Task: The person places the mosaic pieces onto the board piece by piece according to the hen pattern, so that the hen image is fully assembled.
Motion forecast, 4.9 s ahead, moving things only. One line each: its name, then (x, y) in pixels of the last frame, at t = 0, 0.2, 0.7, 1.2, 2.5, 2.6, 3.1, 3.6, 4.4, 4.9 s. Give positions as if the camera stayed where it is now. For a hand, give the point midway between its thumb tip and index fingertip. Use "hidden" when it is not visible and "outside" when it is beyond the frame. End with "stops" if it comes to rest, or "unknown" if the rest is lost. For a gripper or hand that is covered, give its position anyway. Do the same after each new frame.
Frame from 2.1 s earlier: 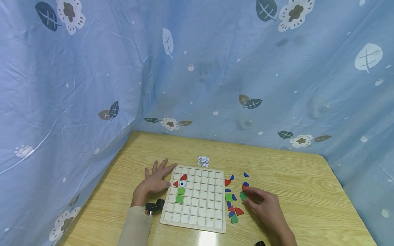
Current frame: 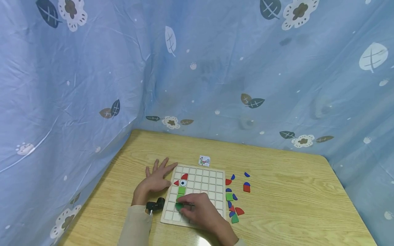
light green square piece: (230, 196) (230, 196) (230, 196) (230, 196) (230, 196) (230, 196) (230, 196) (229, 197) (232, 202) (215, 206)
small blue semicircle piece: (235, 197) (235, 197) (235, 197) (235, 197) (234, 195) (234, 194) hidden hidden (234, 189) (234, 189)
right hand: (178, 208) (177, 209) (177, 211) (184, 212) (235, 204) (235, 202) (232, 197) (231, 197) (234, 204) (218, 208)

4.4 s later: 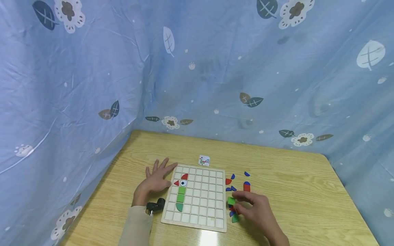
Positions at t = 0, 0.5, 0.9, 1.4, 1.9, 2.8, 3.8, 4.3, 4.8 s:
light green square piece: (231, 202) (215, 206) (199, 208) (188, 209) stops
dark green quarter-circle piece: (235, 219) (235, 219) (235, 219) (235, 219) (235, 219) hidden hidden (245, 222) (239, 222)
right hand: (233, 203) (218, 207) (201, 209) (189, 210) (187, 209) (197, 214) (243, 228) (245, 224) (238, 223)

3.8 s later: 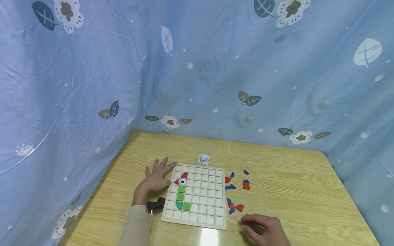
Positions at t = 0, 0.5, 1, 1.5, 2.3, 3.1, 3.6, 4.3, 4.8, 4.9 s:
dark green quarter-circle piece: hidden (244, 219) (239, 219) (245, 217) (240, 218) (209, 208) (197, 208) stops
right hand: (242, 226) (245, 222) (238, 221) (247, 218) (239, 219) (207, 209) (193, 209) (192, 207) (197, 207) (203, 206)

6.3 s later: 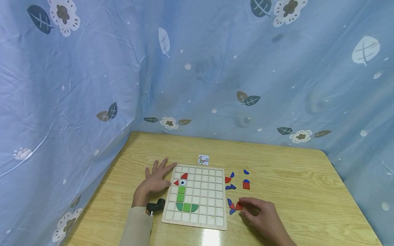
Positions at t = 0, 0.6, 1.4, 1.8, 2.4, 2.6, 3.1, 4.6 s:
red quarter-circle piece: (239, 206) (238, 206) (231, 199) (216, 193) (197, 194) (193, 195) (189, 198) (189, 199)
right hand: (241, 208) (238, 207) (233, 201) (219, 195) (198, 194) (193, 196) (187, 199) (221, 196)

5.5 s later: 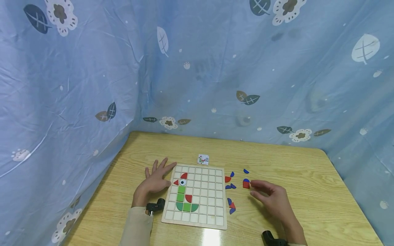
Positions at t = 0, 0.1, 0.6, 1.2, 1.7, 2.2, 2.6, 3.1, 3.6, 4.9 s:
red square piece: (246, 185) (246, 185) (246, 185) (245, 186) (243, 188) (229, 193) (211, 195) (197, 199) stops
right hand: (252, 189) (252, 188) (250, 184) (249, 185) (247, 189) (232, 193) (214, 196) (200, 199) (197, 199) (228, 179)

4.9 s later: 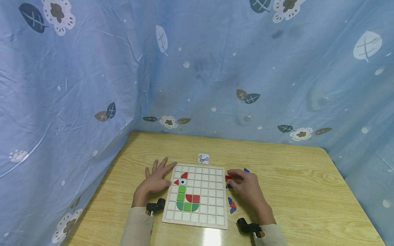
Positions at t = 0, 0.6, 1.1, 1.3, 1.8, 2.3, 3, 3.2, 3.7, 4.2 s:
red quarter-circle piece: (228, 178) (228, 178) (229, 177) (228, 177) (229, 179) (229, 178) (221, 188) (216, 191) (207, 198) (204, 198)
right hand: (228, 178) (231, 178) (230, 176) (228, 176) (228, 180) (227, 179) (218, 189) (213, 193) (203, 200) (200, 201)

